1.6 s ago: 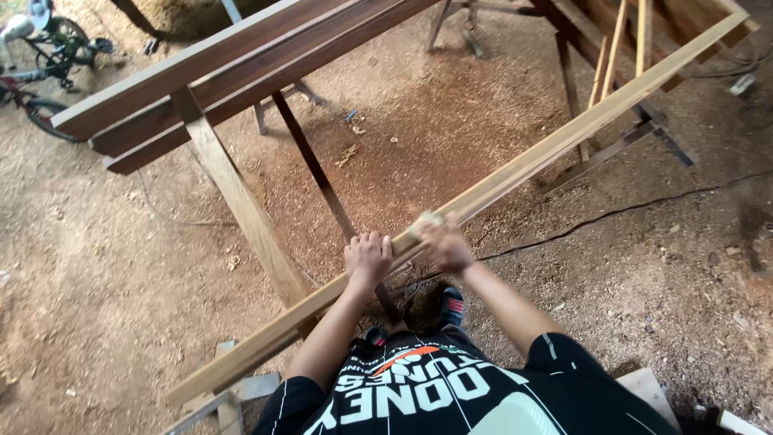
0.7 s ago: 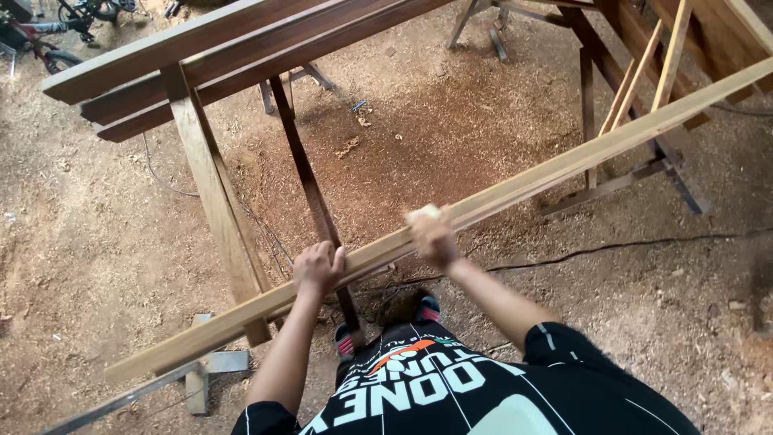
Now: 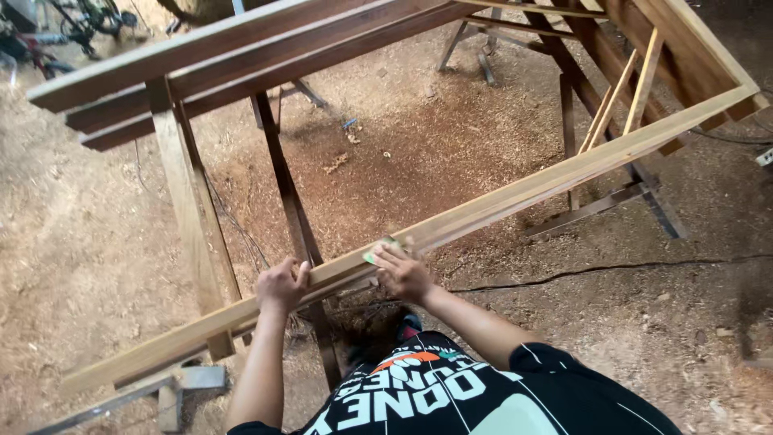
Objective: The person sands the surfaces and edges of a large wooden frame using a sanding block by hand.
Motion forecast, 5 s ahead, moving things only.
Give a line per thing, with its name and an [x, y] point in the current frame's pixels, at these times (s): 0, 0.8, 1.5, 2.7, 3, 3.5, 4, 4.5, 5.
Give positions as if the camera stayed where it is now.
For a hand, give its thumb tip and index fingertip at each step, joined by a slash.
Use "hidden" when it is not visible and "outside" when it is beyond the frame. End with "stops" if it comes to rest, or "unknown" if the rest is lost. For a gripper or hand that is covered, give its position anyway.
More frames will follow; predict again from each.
pale green sanding block: [382, 253] [449, 216] [446, 207] [453, 190] [483, 192] [466, 198] [467, 190] [461, 184] [474, 171]
left hand: [308, 264]/[298, 268] [301, 262]/[293, 268] [343, 250]/[337, 246] [380, 233]/[368, 222] [384, 232]/[373, 223] [383, 231]/[372, 226] [384, 228]/[372, 226] [383, 229]/[371, 227] [408, 209]/[401, 202]
right hand: [384, 261]/[378, 258] [442, 221]/[439, 228] [430, 213]/[427, 216] [443, 197]/[434, 192] [469, 198]/[457, 197] [466, 198]/[453, 192] [465, 193]/[449, 189] [453, 190]/[446, 187] [461, 171]/[456, 170]

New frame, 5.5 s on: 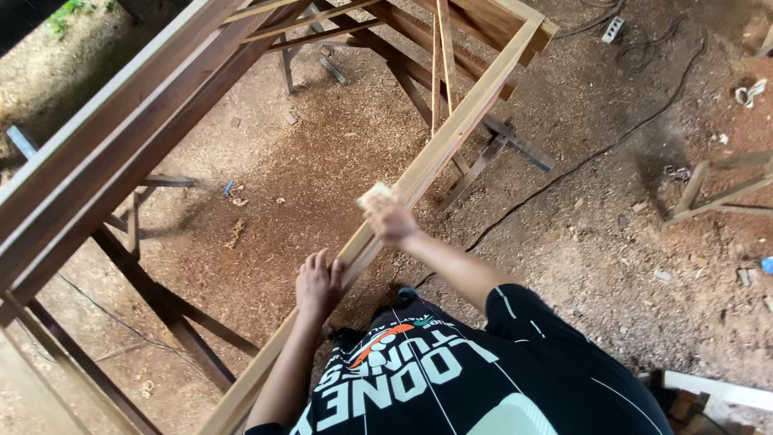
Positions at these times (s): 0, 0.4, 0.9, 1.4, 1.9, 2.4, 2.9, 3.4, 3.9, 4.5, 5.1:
pale green sanding block: [376, 197] [401, 193] [393, 202] [375, 220] [371, 206] [387, 196] [406, 164] [426, 147] [440, 140] [445, 133] [448, 128]
left hand: [338, 262]/[324, 251] [339, 264]/[326, 256] [338, 260]/[329, 256] [337, 265]/[331, 267] [337, 268]/[332, 269] [338, 275]/[331, 274] [379, 217]/[371, 208] [404, 217]/[384, 189] [404, 220]/[386, 198] [406, 221]/[386, 203] [402, 225]/[385, 206]
right hand: [369, 216]/[365, 205] [404, 190]/[399, 182] [395, 204]/[378, 203] [374, 236]/[365, 228] [367, 217]/[364, 219] [381, 199]/[387, 213] [393, 172]/[400, 183] [409, 154]/[413, 166] [433, 147]/[425, 151] [432, 143]/[435, 154] [440, 139]/[435, 143]

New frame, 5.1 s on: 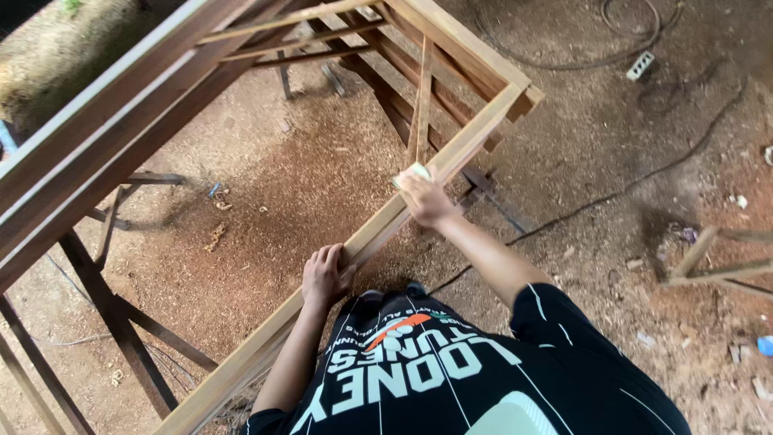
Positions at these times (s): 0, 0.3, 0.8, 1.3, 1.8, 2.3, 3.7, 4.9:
pale green sanding block: [412, 178] [388, 211] [389, 186] [406, 172] [410, 164] [421, 163] [420, 167] [455, 162]
left hand: [353, 268]/[339, 246] [351, 270]/[337, 243] [355, 269]/[337, 241] [347, 267]/[331, 238] [345, 266]/[332, 238] [351, 259]/[331, 233] [387, 229]/[361, 210] [391, 226]/[362, 212]
right hand: [401, 188]/[398, 190] [382, 215]/[374, 216] [378, 198]/[374, 197] [392, 178]/[395, 182] [394, 174]/[391, 172] [408, 172]/[406, 176] [411, 173]/[415, 185] [457, 166]/[455, 178]

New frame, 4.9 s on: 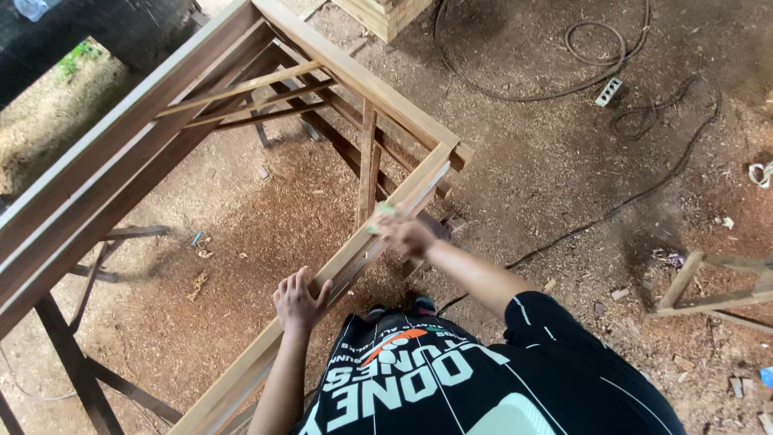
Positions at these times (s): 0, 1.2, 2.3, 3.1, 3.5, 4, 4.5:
pale green sanding block: [384, 219] [376, 207] [417, 183] [409, 164] [429, 149] [442, 136] [444, 133]
left hand: [330, 282]/[302, 268] [315, 286]/[293, 271] [381, 219]/[358, 209] [367, 214]/[359, 214] stops
right hand: [386, 223]/[387, 235] [369, 209]/[371, 218] [410, 189]/[407, 187] [399, 174]/[394, 164] [409, 159]/[411, 144] [424, 143]/[427, 127] [433, 142]/[435, 127]

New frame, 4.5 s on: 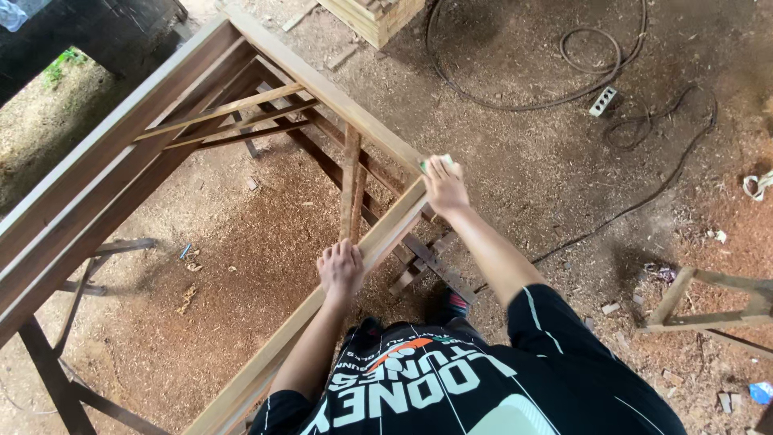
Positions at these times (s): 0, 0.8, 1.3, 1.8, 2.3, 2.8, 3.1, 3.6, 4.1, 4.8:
pale green sanding block: [436, 166] [446, 149] [436, 147] [425, 134] [415, 133] [409, 134] [433, 152] [429, 158] [417, 155] [419, 151]
left hand: [356, 246]/[351, 248] [370, 230]/[353, 229] [365, 225]/[351, 232] [366, 220]/[349, 221] [356, 222]/[345, 234] [357, 227]/[347, 242] [357, 226]/[345, 242] [349, 226]/[335, 239] [354, 229]/[339, 241] [402, 178]/[393, 180]
right hand: [424, 175]/[427, 158] [438, 160]/[434, 147] [430, 154]/[427, 144] [416, 146]/[416, 137] [412, 137]/[411, 143] [414, 147]/[402, 140] [437, 154]/[423, 154] [435, 163]/[418, 162] [422, 158]/[407, 159] [431, 158]/[413, 158]

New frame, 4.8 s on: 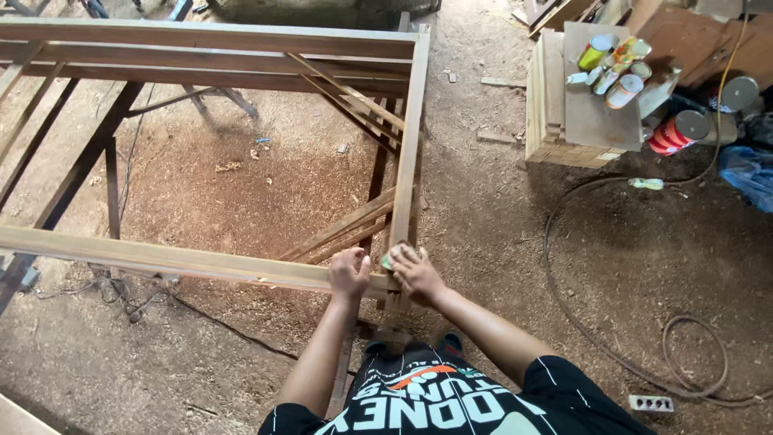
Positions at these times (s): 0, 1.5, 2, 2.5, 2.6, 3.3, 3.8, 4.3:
pale green sanding block: [396, 257] [404, 224] [403, 218] [397, 253] [402, 247] [402, 251] [393, 255] [384, 253]
right hand: [395, 272]/[388, 256] [409, 237]/[400, 225] [404, 232]/[397, 220] [406, 273]/[397, 261] [405, 264]/[399, 254] [416, 265]/[393, 258] [399, 263]/[387, 257] [387, 258]/[378, 251]

